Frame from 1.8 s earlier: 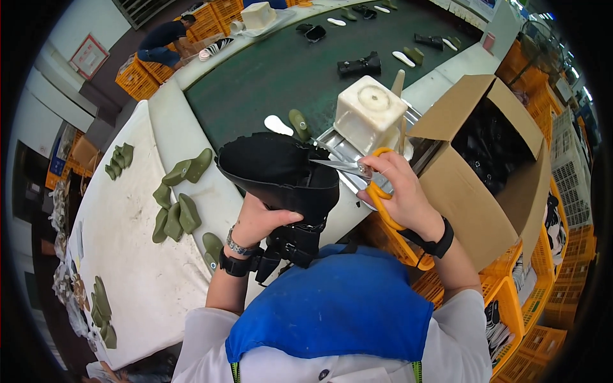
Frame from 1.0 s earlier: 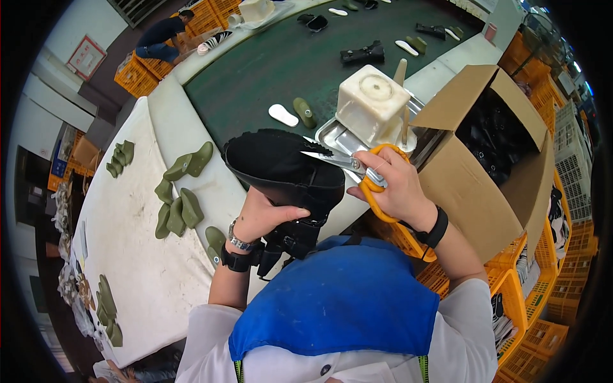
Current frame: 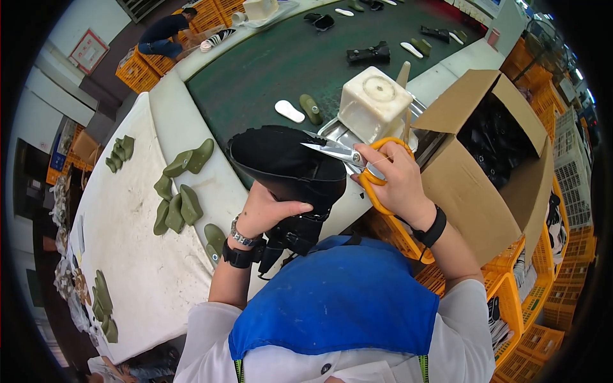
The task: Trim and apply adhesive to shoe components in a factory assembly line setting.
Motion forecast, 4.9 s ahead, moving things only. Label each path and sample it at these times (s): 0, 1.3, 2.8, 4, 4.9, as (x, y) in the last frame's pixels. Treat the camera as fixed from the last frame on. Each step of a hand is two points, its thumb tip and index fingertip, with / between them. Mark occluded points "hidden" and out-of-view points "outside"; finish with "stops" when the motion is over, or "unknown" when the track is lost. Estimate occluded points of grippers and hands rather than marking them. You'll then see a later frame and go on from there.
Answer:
black buckled boot upper: (291, 188) (316, 196) (284, 195) (315, 201) (285, 180)
yellow-handled scissors: (358, 160) (378, 174) hidden hidden hidden
wooden glue brush: (407, 127) (407, 127) (407, 127) (411, 140) (434, 110)
left hand: (310, 209)/(300, 162) (329, 220)/(328, 173) (293, 209)/(280, 183) (299, 220)/(311, 178) (270, 202)/(296, 172)
right hand: (359, 179)/(360, 149) (379, 188)/(382, 162) (407, 237)/(408, 232) (408, 139)/(411, 142) (448, 105)/(431, 103)

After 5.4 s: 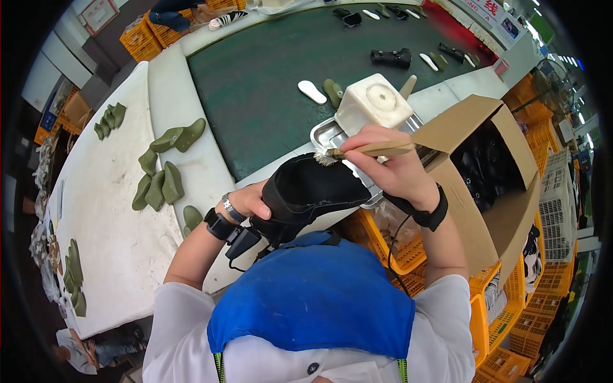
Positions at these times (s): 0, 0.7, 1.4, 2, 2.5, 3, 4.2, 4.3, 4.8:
black buckled boot upper: (305, 196) (302, 172) (294, 167) (281, 152) (276, 151) (267, 150) (198, 124) (179, 146) (244, 204)
wooden glue brush: (366, 151) (354, 121) (355, 115) (344, 139) (343, 146) (344, 153) (414, 153) (414, 155) (400, 106)
left hand: (264, 215)/(308, 187) (301, 210)/(294, 148) (301, 199)/(283, 139) (290, 178)/(274, 130) (288, 177)/(267, 129) (277, 169)/(271, 137) (164, 139)/(198, 116) (146, 162)/(170, 133) (199, 207)/(243, 174)
right hand: (354, 152)/(350, 148) (346, 121)/(348, 122) (348, 113)/(349, 119) (341, 134)/(339, 135) (336, 143)/(335, 144) (336, 151)/(332, 156) (406, 154)/(407, 155) (408, 153)/(413, 154) (403, 99)/(392, 102)

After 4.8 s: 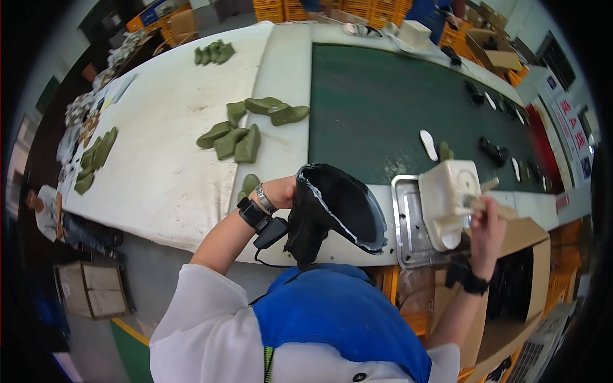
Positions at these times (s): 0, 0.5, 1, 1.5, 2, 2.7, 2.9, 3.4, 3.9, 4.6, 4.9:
black buckled boot upper: (326, 211) (362, 234) (367, 228) (372, 225) (396, 128) (409, 139) stops
wooden glue brush: (487, 207) (414, 201) (440, 207) (445, 215) (493, 237) (472, 243) (460, 232) (409, 190) (438, 207) (453, 271) (452, 261)
green shoe last: (247, 146) (247, 146) (247, 146) (247, 146) (247, 146) (247, 146) (247, 146) (247, 146) (258, 145) (335, 148) (338, 152)
left hand: (287, 190)/(334, 184) (342, 209)/(368, 205) (341, 211)/(359, 208) (348, 212)/(364, 203) (374, 142)/(384, 115) (340, 145)/(353, 131) (274, 159)/(276, 140) (248, 181)/(240, 174) (268, 158)/(254, 143) (328, 170)/(328, 158) (326, 163)/(327, 148)
right hand: (489, 202)/(480, 199) (404, 202)/(404, 199) (431, 207)/(429, 208) (438, 212)/(435, 214) (492, 228)/(483, 229) (473, 236)/(467, 237) (463, 225)/(458, 226) (405, 181)/(398, 192) (434, 200)/(425, 203) (456, 263)/(451, 262) (456, 256)/(451, 254)

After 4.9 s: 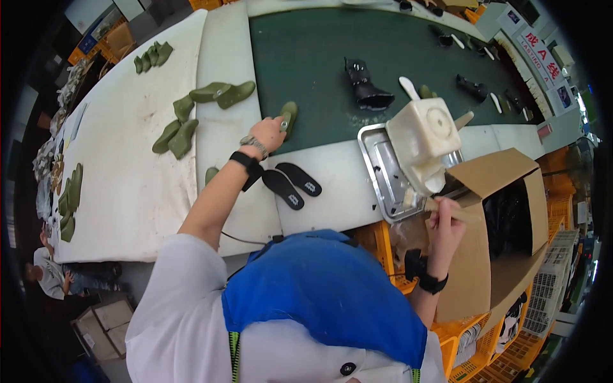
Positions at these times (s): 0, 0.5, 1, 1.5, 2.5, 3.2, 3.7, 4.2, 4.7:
wooden glue brush: (441, 208) (453, 189) (444, 179) (449, 180) (401, 174) (356, 195) (350, 198) (377, 164) (368, 183)
green shoe last: (288, 119) (304, 122) stops
black and white insole: (284, 189) (288, 191) (275, 162) (323, 148) (350, 168) (348, 170) (341, 166) (338, 166) (325, 143)
left hand: (284, 134)/(281, 118) (304, 189)/(282, 176) (269, 164)/(271, 156) (304, 142)/(328, 142) (333, 159)/(350, 155) (313, 143)/(357, 160) (327, 157)/(346, 154) (323, 161)/(340, 157) (309, 142)/(324, 137)
right hand: (444, 201)/(437, 201) (450, 182)/(448, 186) (439, 177)/(440, 184) (443, 175)/(445, 179) (381, 168)/(381, 168) (342, 191)/(345, 190) (342, 200)/(342, 196) (364, 164)/(366, 160) (357, 180)/(358, 179)

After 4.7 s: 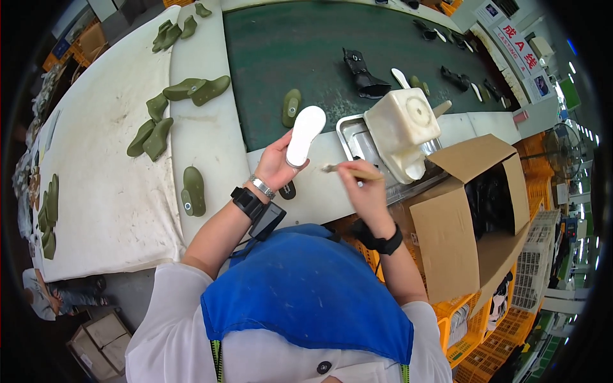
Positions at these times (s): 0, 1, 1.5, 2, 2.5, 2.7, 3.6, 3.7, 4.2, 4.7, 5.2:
wooden glue brush: (352, 172) (416, 152) (423, 157) stops
black and white insole: (305, 135) (289, 108) stops
black buckled boot upper: hidden hidden hidden hidden (437, 207) (472, 206) (411, 219) (405, 215) (393, 236) (343, 177) (334, 197)
left hand: (288, 134)/(303, 129) (247, 123)/(251, 128) (318, 151)/(317, 162) (375, 183)/(370, 194) (355, 198)/(358, 189) (366, 190)/(368, 196) (378, 246)/(392, 215) (376, 247)/(390, 209) (367, 276)/(400, 225) (351, 177)/(345, 159) (338, 217)/(329, 185)
right hand: (342, 170)/(342, 169) (410, 153)/(414, 159) (460, 183)/(456, 184) (473, 228)/(474, 228) (437, 214)/(439, 215) (485, 207)/(487, 210) (442, 245)/(418, 242) (452, 250)/(423, 244) (406, 242)/(399, 238) (392, 275)/(391, 274) (382, 237)/(380, 235)

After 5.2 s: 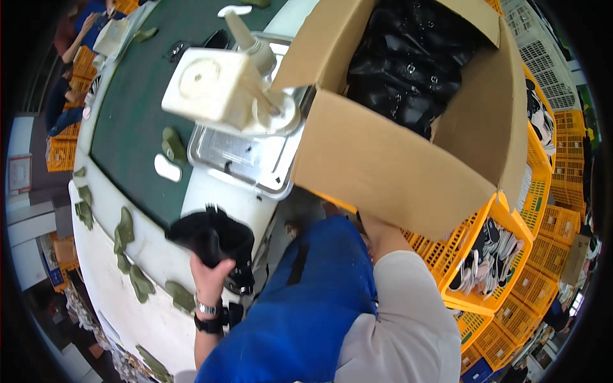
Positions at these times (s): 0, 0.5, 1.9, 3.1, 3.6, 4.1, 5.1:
yellow-handled scissors: hidden hidden (210, 273) (214, 290) (202, 274) (182, 250) (189, 246)
black buckled boot upper: (218, 244) (243, 242) (138, 324) (158, 319) (153, 299) (147, 286) (156, 282)
left hand: (232, 261)/(211, 234) (244, 262)/(245, 227) (147, 334)/(152, 318) (185, 334)/(148, 302) (195, 320)/(150, 288) (190, 308)/(141, 271) (195, 309)/(150, 265)
right hand: (341, 183)/(340, 180) (365, 194)/(363, 189) (230, 280)/(210, 262) (228, 289)/(185, 277) (222, 273)/(178, 265) (204, 254)/(160, 245) (207, 246)/(169, 239)

